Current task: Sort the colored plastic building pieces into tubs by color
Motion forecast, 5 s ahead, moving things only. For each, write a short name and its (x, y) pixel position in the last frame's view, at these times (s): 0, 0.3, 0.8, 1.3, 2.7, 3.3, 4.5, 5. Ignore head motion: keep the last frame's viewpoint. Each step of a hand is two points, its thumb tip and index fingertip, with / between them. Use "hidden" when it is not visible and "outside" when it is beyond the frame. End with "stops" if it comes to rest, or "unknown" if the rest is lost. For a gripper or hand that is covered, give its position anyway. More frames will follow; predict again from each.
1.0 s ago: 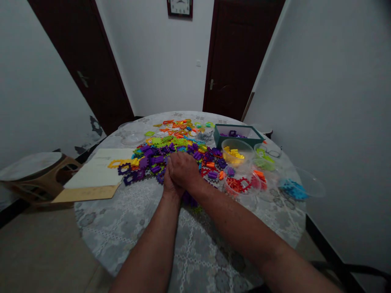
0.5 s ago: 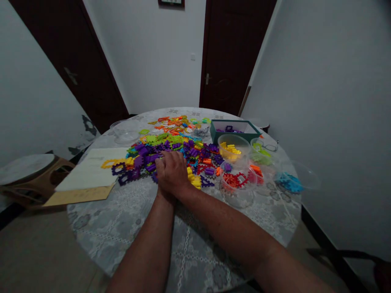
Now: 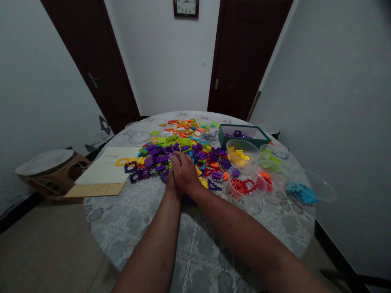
handful of purple building pieces: hidden (181, 172) (182, 171) (182, 171) (185, 172) (185, 172) (189, 179) (187, 178)
red toothed frame piece: hidden hidden (239, 186) (245, 181) (239, 177) stops
purple building piece: hidden hidden hidden hidden hidden hidden (192, 165) (221, 147)
left hand: (177, 159)/(180, 159) (181, 162)/(181, 159) (179, 163)/(176, 155) (178, 161)/(175, 153) (182, 163)/(180, 154) (182, 163)/(181, 155) (187, 162)/(187, 156) (187, 164)/(186, 156)
right hand: (174, 157)/(172, 154) (185, 149)/(178, 151) (227, 182)/(221, 174) (242, 195)/(237, 192) (202, 174)/(199, 165) (203, 170)/(200, 162) (196, 169)/(193, 167) (217, 148)/(217, 146)

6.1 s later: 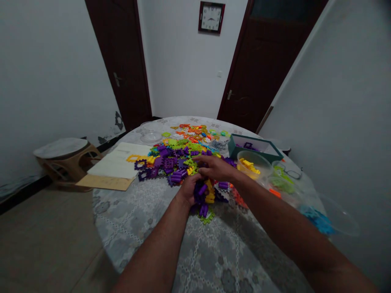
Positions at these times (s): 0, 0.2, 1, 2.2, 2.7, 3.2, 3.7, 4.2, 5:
lime green toothed piece: hidden (197, 163) (279, 160) hidden hidden hidden hidden hidden hidden
orange toothed frame piece: hidden hidden hidden (216, 177) (206, 175) (215, 168) (272, 176) (294, 190) (288, 198)
left hand: (205, 176)/(206, 177) (205, 177)/(207, 175) (205, 174)/(206, 162) (205, 175)/(210, 165) (208, 180)/(213, 167) (205, 177)/(212, 168) (201, 173)/(206, 164) stops
right hand: (201, 170)/(191, 161) (202, 168)/(193, 159) (282, 150)/(280, 153) (221, 171)/(215, 165) (209, 177)/(206, 178) (219, 163)/(220, 166) (275, 173)/(277, 176) (298, 188)/(295, 184) (248, 192)/(242, 183)

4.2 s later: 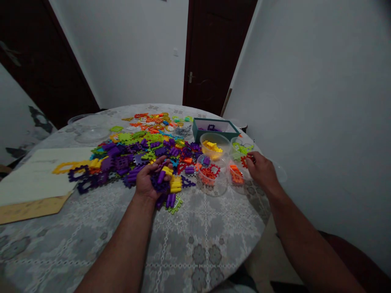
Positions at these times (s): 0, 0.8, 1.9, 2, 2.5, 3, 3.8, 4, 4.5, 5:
handful of purple building pieces: (159, 181) (161, 182) (160, 183) (161, 182) (161, 182) (161, 184) (163, 185) (163, 184) (164, 188) (161, 185)
yellow ridged piece: (167, 171) (168, 171) (192, 150) (206, 144) (215, 145) hidden hidden hidden hidden hidden
orange toothed frame piece: (246, 161) (240, 169) stops
purple ridged piece: hidden hidden (161, 178) (162, 177) (162, 177) (182, 154) (205, 126) hidden hidden hidden
flat purple piece: hidden hidden hidden hidden hidden hidden hidden (164, 165) (165, 166) (206, 126)
left hand: (159, 167)/(165, 156) (157, 168)/(164, 156) (157, 167)/(163, 158) (156, 167)/(163, 158) (156, 165)/(163, 158) (160, 164)/(166, 158) (159, 162)/(168, 160) (156, 160)/(169, 160) (159, 159)/(171, 161) (151, 160)/(167, 160)
right hand: (249, 159)/(247, 155) (207, 173)/(201, 167) (197, 153)/(195, 147) (208, 147)/(207, 141) (220, 143)/(218, 138) (167, 187)/(154, 182) (207, 128)/(204, 126) (210, 124)/(207, 119) (175, 162)/(169, 165) (208, 127)/(208, 123)

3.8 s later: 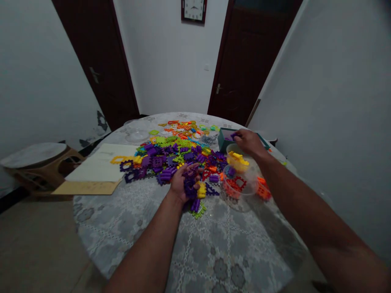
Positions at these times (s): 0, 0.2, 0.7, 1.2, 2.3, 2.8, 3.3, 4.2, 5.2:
handful of purple building pieces: (190, 187) (190, 187) (191, 190) (188, 187) (197, 178) (200, 179) (190, 180) (195, 176) (188, 180)
flat purple piece: hidden (192, 168) (194, 170) (234, 136) hidden hidden hidden hidden hidden
left hand: (188, 165)/(197, 165) (186, 163)/(198, 165) (189, 162)/(200, 166) (182, 162)/(195, 165) (194, 170)/(193, 161) (196, 172)/(193, 161) (192, 173)/(189, 162) (194, 165)/(194, 162) (181, 163)/(188, 163)
right hand: (236, 138)/(233, 136) (239, 135)/(236, 129) (203, 168)/(198, 169) (236, 137)/(236, 133) (198, 183)/(195, 172) (198, 184)/(196, 170) (194, 189)/(187, 174) (198, 179)/(195, 169) (226, 148)/(222, 144)

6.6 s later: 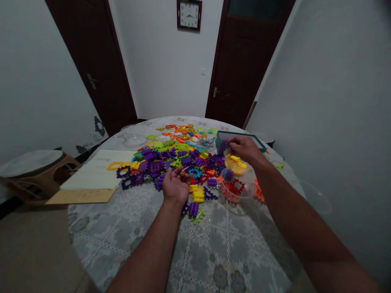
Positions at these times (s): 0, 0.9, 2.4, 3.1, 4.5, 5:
lime green gear pieces: (197, 216) (197, 216) hidden hidden (167, 197) (173, 198)
bunch of purple ridged pieces: (191, 210) (191, 210) (190, 200) (195, 201) (166, 198) (169, 200)
yellow ridged blocks: (197, 194) (197, 194) (188, 189) (194, 189) (190, 186) (190, 186)
left hand: (171, 169)/(180, 169) (187, 178)/(185, 175) (184, 195)/(184, 189) (188, 197)/(190, 188) (162, 184)/(163, 185) (166, 179)/(170, 184)
right hand: (232, 146)/(227, 145) (207, 195)/(199, 182) (201, 200)/(194, 188) (205, 195)/(199, 191) (181, 208)/(176, 197) (186, 204)/(182, 202)

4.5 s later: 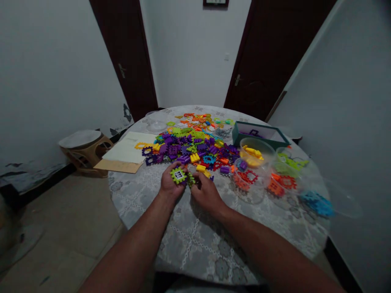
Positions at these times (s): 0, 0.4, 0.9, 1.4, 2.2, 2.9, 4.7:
lime green gear pieces: (181, 176) (186, 177) (192, 181) (204, 178) (289, 161) (289, 161) hidden
bunch of purple ridged pieces: (181, 175) (183, 176) (186, 178) (189, 179) (201, 170) (200, 170) hidden
left hand: (178, 163)/(178, 164) (182, 159)/(185, 164) (188, 160)/(191, 168) (190, 159)/(192, 166) (194, 152)/(202, 155) (192, 153)/(201, 159) (186, 151)/(189, 152)
right hand: (193, 186)/(189, 176) (198, 182)/(195, 180) (197, 186)/(196, 182) (206, 180)/(207, 179) (312, 147)/(305, 148) (203, 179)/(202, 171) unknown

